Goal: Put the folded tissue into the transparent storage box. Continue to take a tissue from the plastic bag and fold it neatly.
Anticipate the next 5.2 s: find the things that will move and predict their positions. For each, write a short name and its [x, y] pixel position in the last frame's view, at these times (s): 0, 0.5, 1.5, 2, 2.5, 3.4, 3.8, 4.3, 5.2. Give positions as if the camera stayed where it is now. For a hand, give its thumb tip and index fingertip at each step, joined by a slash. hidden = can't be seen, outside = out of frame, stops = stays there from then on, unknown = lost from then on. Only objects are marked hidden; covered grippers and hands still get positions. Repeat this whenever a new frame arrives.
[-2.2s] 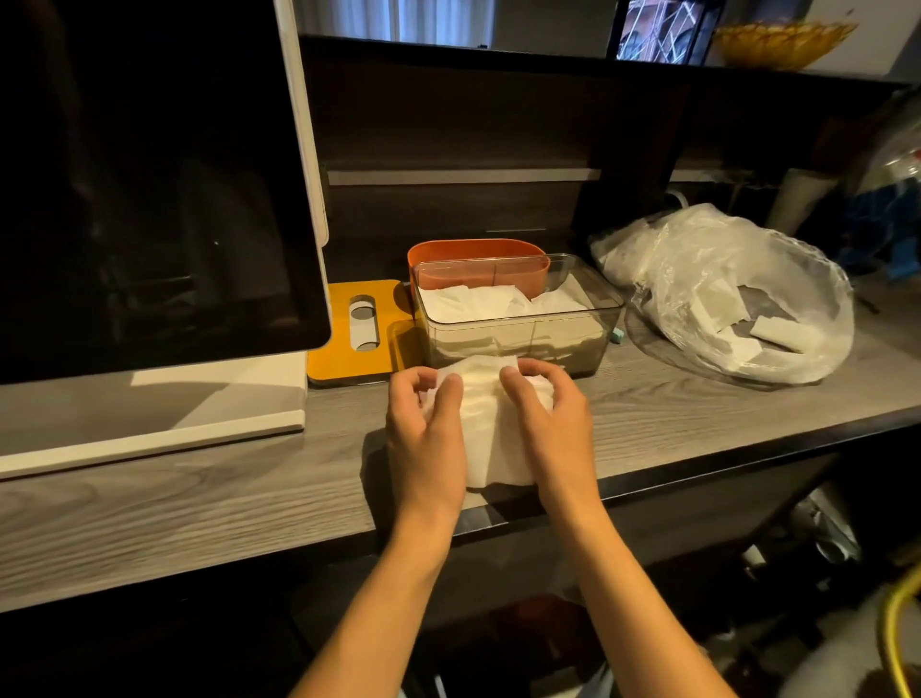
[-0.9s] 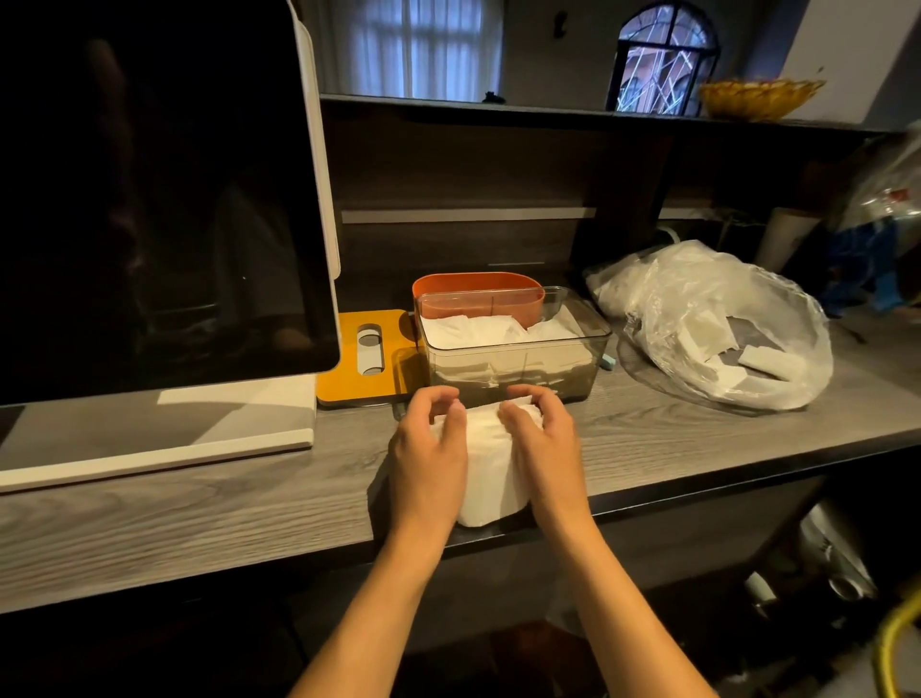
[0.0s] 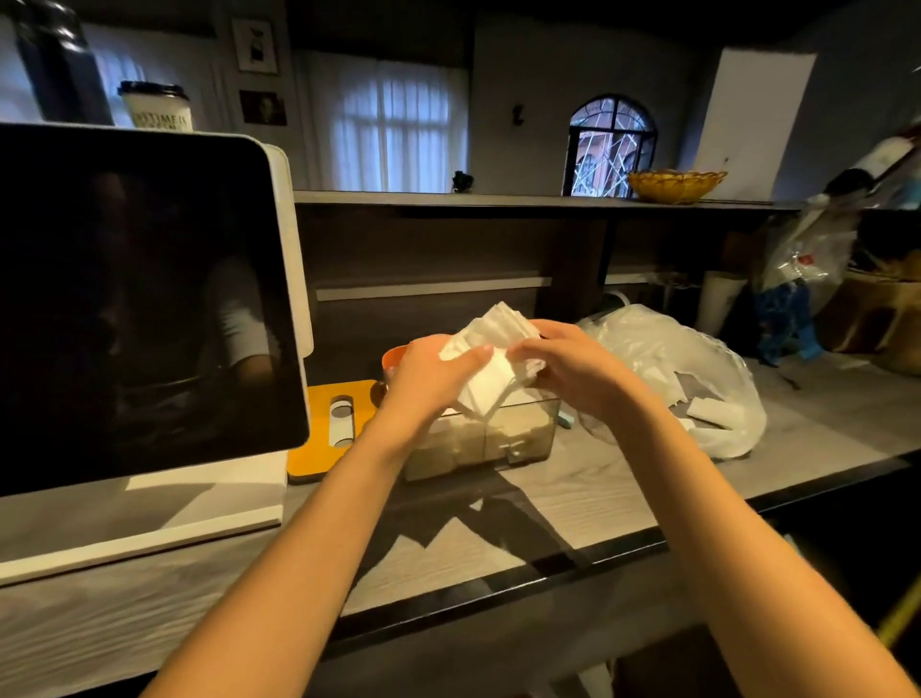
stack of white folded tissues: [492, 360] [511, 370] [521, 384] stops
stack of white folded tissues: [662, 386] [662, 386] [662, 386] [662, 386] [662, 386] [649, 385] [658, 369] [617, 389] [615, 398]
left hand: [486, 346]/[483, 352] [513, 382]/[492, 386] [480, 318]/[495, 355] [562, 291]/[590, 320] [645, 360]/[643, 358] [614, 361]/[623, 364] [635, 363]/[639, 365] [627, 389]/[620, 382] [615, 386]/[618, 388]
right hand: [504, 352]/[495, 339] [512, 356]/[513, 341] [502, 318]/[507, 342] [638, 286]/[608, 297] [684, 373]/[677, 380] [667, 359]/[660, 371] [665, 327]/[653, 356] [641, 376]/[646, 373] [691, 356]/[678, 357]

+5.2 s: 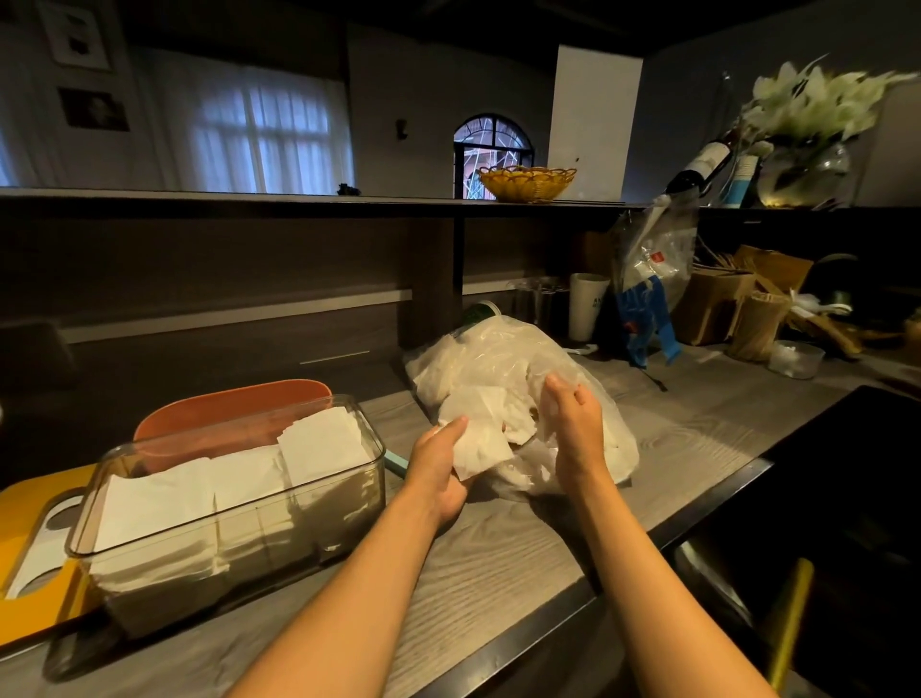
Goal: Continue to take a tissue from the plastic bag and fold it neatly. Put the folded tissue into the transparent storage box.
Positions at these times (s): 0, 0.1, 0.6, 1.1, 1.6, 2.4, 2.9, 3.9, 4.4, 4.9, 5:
stack of white folded tissues: [476, 432] [474, 431] [487, 426] [489, 425] [499, 423] [503, 437] [429, 532] [334, 607] [234, 543] [228, 425] [240, 440]
left hand: [471, 421]/[478, 420] [460, 411]/[475, 414] [486, 426]/[490, 403] [473, 411]/[496, 408] [503, 429]/[496, 402] [492, 429]/[490, 412] [408, 517]/[405, 489] [301, 568]/[316, 565] [197, 516]/[211, 473] [187, 444]/[196, 451] [212, 463]/[194, 483]
right hand: [548, 375]/[536, 378] [548, 370]/[535, 372] [496, 401]/[495, 418] [487, 417]/[498, 402] [520, 398]/[516, 401] [524, 405]/[525, 400] [458, 505]/[454, 487] [339, 527]/[339, 571] [239, 448]/[260, 496] [255, 384]/[244, 377] [257, 397]/[250, 391]

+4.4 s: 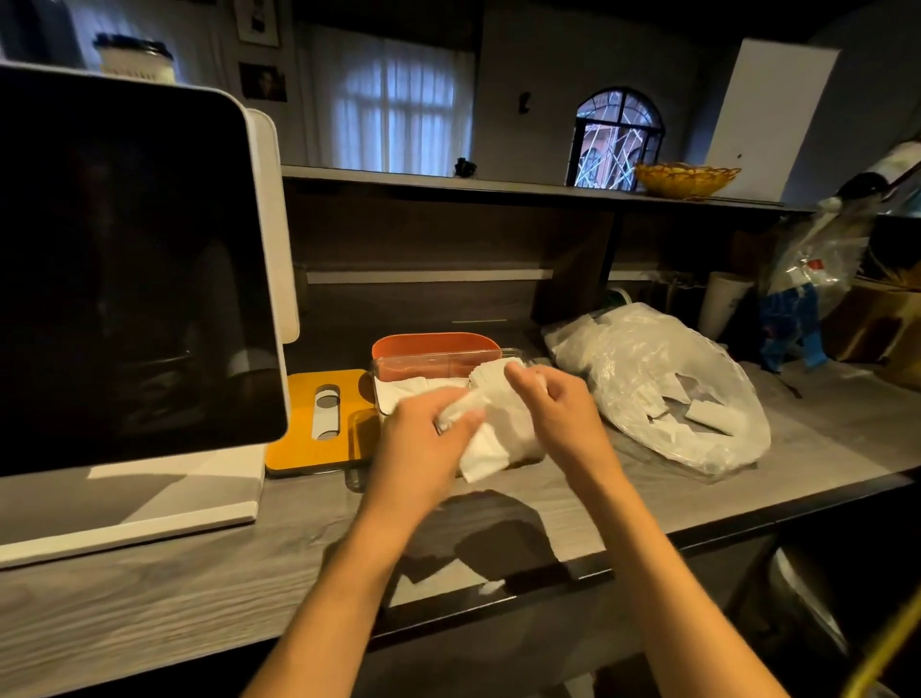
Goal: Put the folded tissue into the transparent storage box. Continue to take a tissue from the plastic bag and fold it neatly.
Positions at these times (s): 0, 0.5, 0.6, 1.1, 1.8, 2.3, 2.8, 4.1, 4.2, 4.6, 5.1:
stack of white folded tissues: [491, 425] [461, 354] [462, 366] [458, 391] stops
bunch of white tissues: [714, 417] [714, 417] [714, 417] [714, 417] [714, 417] [690, 422] [666, 426] [664, 416] [646, 412] [631, 407] [621, 403]
left hand: [476, 402]/[476, 379] [441, 361]/[443, 368] [448, 378]/[439, 389] [444, 354]/[444, 376] [562, 313]/[589, 329] [678, 381]/[675, 384] [634, 378]/[627, 386] [644, 402]/[642, 397] [629, 395]/[624, 394] [598, 378]/[630, 386] [608, 397]/[614, 397]
right hand: [499, 366]/[504, 400] [477, 329]/[469, 323] [473, 339]/[465, 334] [470, 344]/[467, 337] [623, 309]/[599, 315] [694, 383]/[685, 399] [652, 427]/[674, 436] [703, 340]/[675, 363] [713, 341]/[701, 351] [652, 390]/[645, 398] [704, 371]/[702, 384]

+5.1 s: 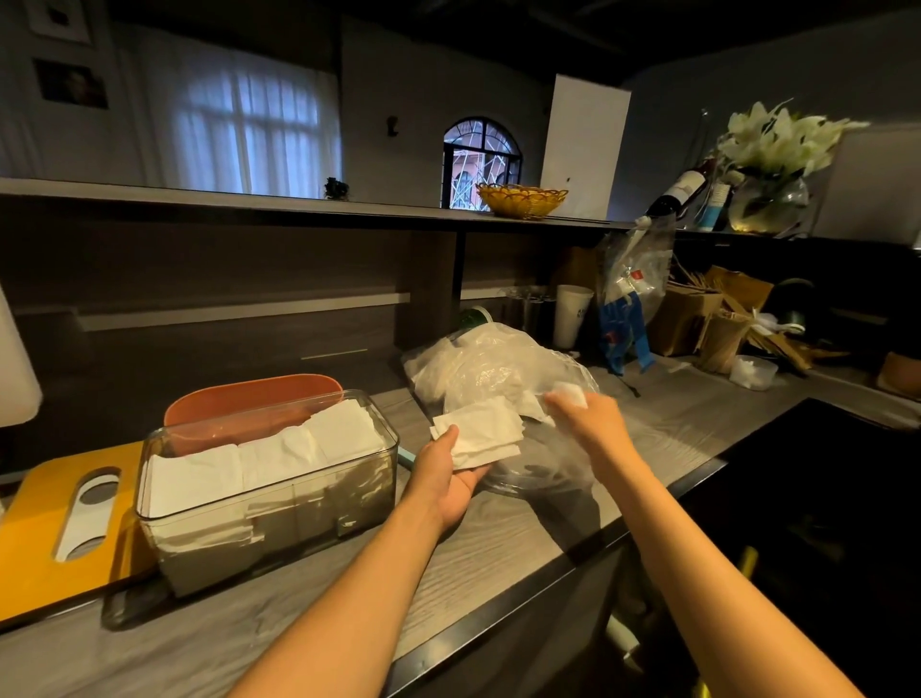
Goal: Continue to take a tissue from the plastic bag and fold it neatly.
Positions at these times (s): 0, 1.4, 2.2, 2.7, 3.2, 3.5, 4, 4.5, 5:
bunch of white tissues: [479, 432] [484, 435] [479, 432] [488, 416] [486, 420] [484, 427] [500, 400] [505, 451] [504, 449]
left hand: [461, 430]/[470, 426] [469, 426]/[473, 422] [466, 426]/[468, 423] [465, 414]/[474, 408] [471, 423]/[471, 414] [457, 405]/[477, 415] [467, 421]/[478, 425] [482, 421]/[484, 412] [475, 423]/[474, 417]
right hand: [546, 392]/[547, 405] [563, 358]/[560, 380] [545, 392]/[544, 392] [526, 401]/[517, 403] [510, 409]/[503, 418] [507, 405]/[500, 405] [529, 349]/[519, 348] [506, 426]/[495, 422] [519, 414]/[509, 416]

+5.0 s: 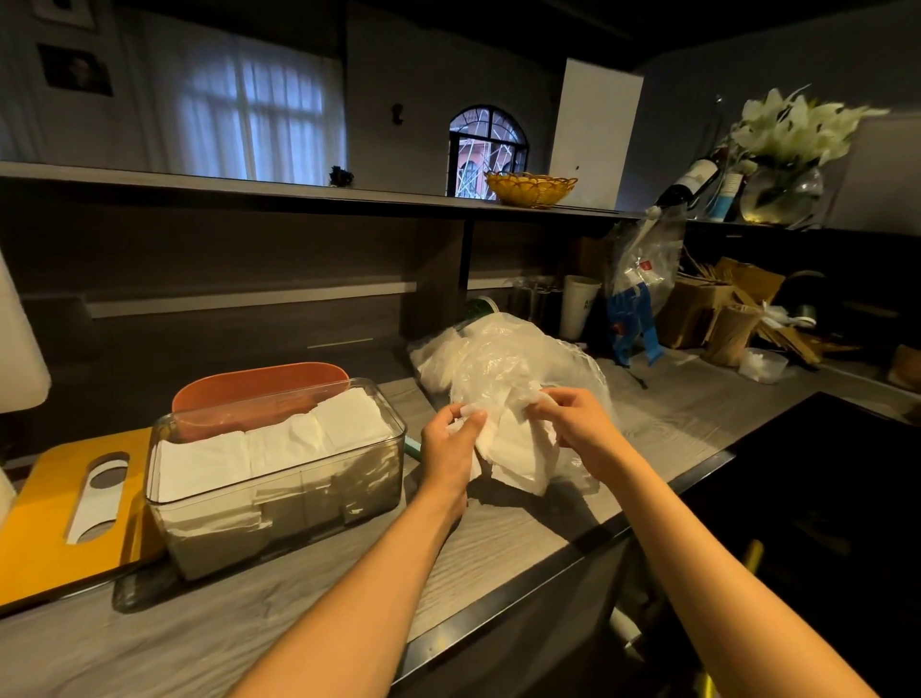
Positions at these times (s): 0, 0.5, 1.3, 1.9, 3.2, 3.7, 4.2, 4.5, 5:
bunch of white tissues: [511, 439] [494, 421] [487, 419] [494, 446] [473, 431] [472, 427] [483, 429] [496, 429] [505, 443]
left hand: [482, 413]/[481, 407] [452, 405]/[482, 407] [479, 410]/[484, 396] [454, 408]/[473, 387] [428, 394]/[469, 384] [438, 396]/[467, 380] [460, 399]/[477, 378] [479, 404]/[486, 384] [491, 448]/[488, 432]
right hand: [527, 404]/[516, 406] [521, 372]/[514, 370] [499, 386]/[497, 406] [495, 431]/[495, 427] [476, 418]/[479, 423] [479, 428]/[486, 422] [487, 424]/[505, 406] [501, 425]/[517, 406] [521, 436]/[513, 428]

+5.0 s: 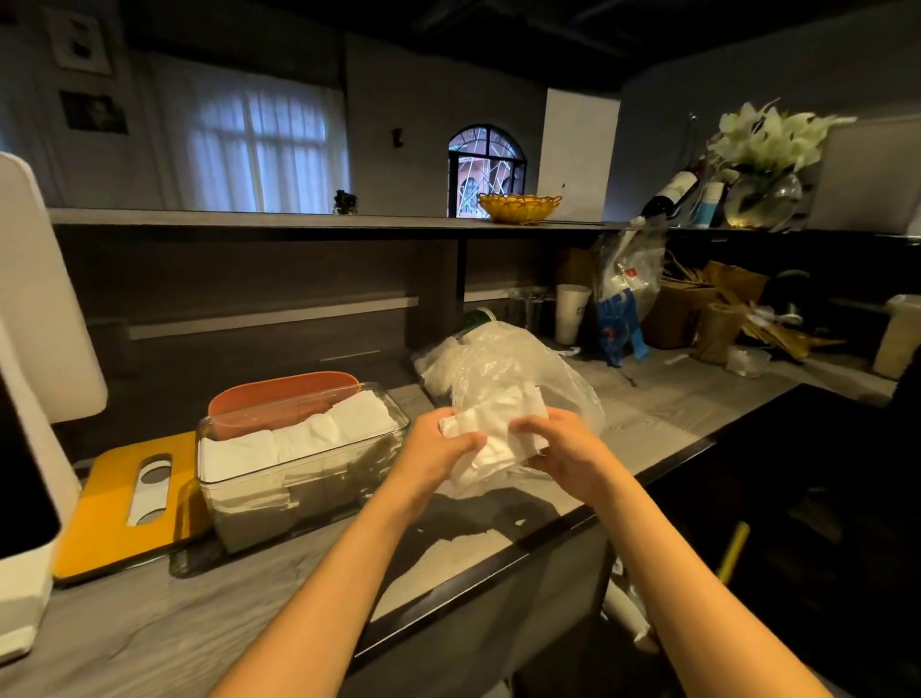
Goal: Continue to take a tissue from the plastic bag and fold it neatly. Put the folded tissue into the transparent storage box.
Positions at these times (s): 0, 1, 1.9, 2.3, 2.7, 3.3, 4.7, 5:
bunch of white tissues: [495, 432] [473, 472] [477, 474] [398, 414] [342, 411] [381, 449] [387, 511] [383, 510]
left hand: [483, 436]/[480, 423] [445, 434]/[451, 441] [477, 459]/[472, 444] [383, 417]/[390, 401] [341, 397]/[349, 387] [381, 441]/[381, 425] [397, 517]/[402, 490] [384, 510]/[388, 485]
right hand: [509, 424]/[502, 418] [479, 434]/[476, 448] [486, 406]/[487, 453] [419, 397]/[411, 376] [378, 341]/[367, 363] [401, 455]/[385, 430] [393, 469]/[393, 458] [385, 438]/[384, 439]

